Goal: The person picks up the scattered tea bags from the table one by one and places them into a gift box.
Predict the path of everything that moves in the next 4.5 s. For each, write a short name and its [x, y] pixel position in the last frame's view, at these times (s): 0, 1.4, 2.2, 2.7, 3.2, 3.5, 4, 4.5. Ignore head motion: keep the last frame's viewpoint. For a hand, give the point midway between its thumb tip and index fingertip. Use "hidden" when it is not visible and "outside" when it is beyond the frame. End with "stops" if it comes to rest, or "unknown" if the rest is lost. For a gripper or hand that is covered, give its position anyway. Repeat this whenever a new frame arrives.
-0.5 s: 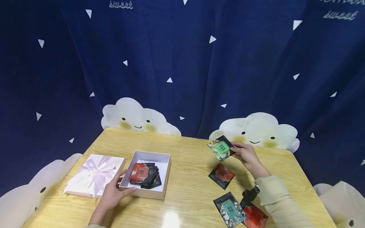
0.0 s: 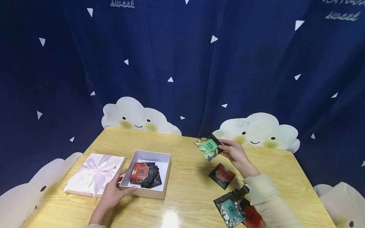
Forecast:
light green tea bag: [209, 147] [155, 163] [142, 173] stops
right hand: [221, 143] [166, 156] [166, 165] [180, 169] [200, 173] [211, 176] [229, 184] [244, 197]

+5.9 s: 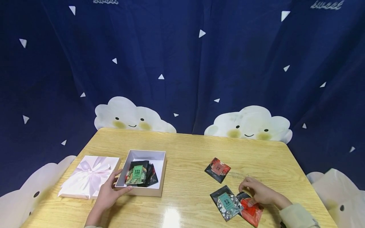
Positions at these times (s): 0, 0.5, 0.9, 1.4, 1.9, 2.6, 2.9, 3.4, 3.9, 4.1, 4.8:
bright red and black tea bag: [250, 208] [249, 203] [249, 193] [245, 180] [231, 174] [210, 163] [202, 158] [180, 157] [164, 161] [157, 161] [136, 173]
right hand: [244, 199] [248, 193] [250, 182] [249, 172] [235, 166] [216, 156] [208, 151] [187, 151] [171, 155] [164, 156] [150, 164]

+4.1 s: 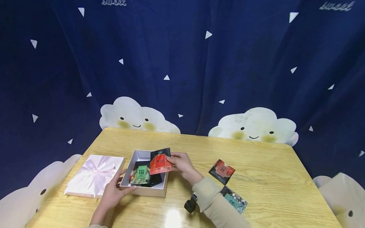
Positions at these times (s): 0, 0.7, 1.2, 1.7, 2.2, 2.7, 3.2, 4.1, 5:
bright red and black tea bag: [161, 161] [140, 173] stops
right hand: [168, 156] [154, 164] [159, 167] [175, 169] [192, 167] [204, 165] [216, 162] [223, 165] [227, 162]

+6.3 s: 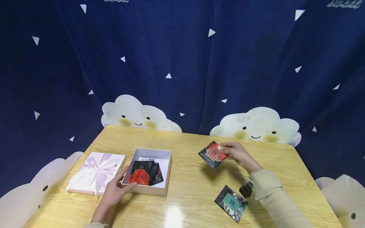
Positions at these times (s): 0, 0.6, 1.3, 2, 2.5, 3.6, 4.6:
dark red patterned tea bag: [213, 155] [198, 151] [169, 153] [148, 168] [146, 173] stops
right hand: [221, 148] [206, 145] [178, 146] [159, 156] [166, 157] [199, 164] [226, 189]

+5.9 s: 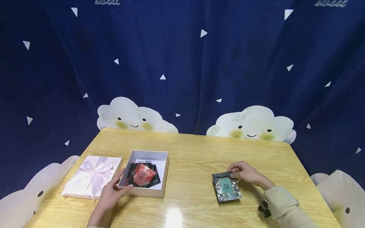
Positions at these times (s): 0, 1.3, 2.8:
teal floral tea bag: [226, 187] [205, 170] [151, 167]
right hand: [231, 175] [212, 158] [165, 157]

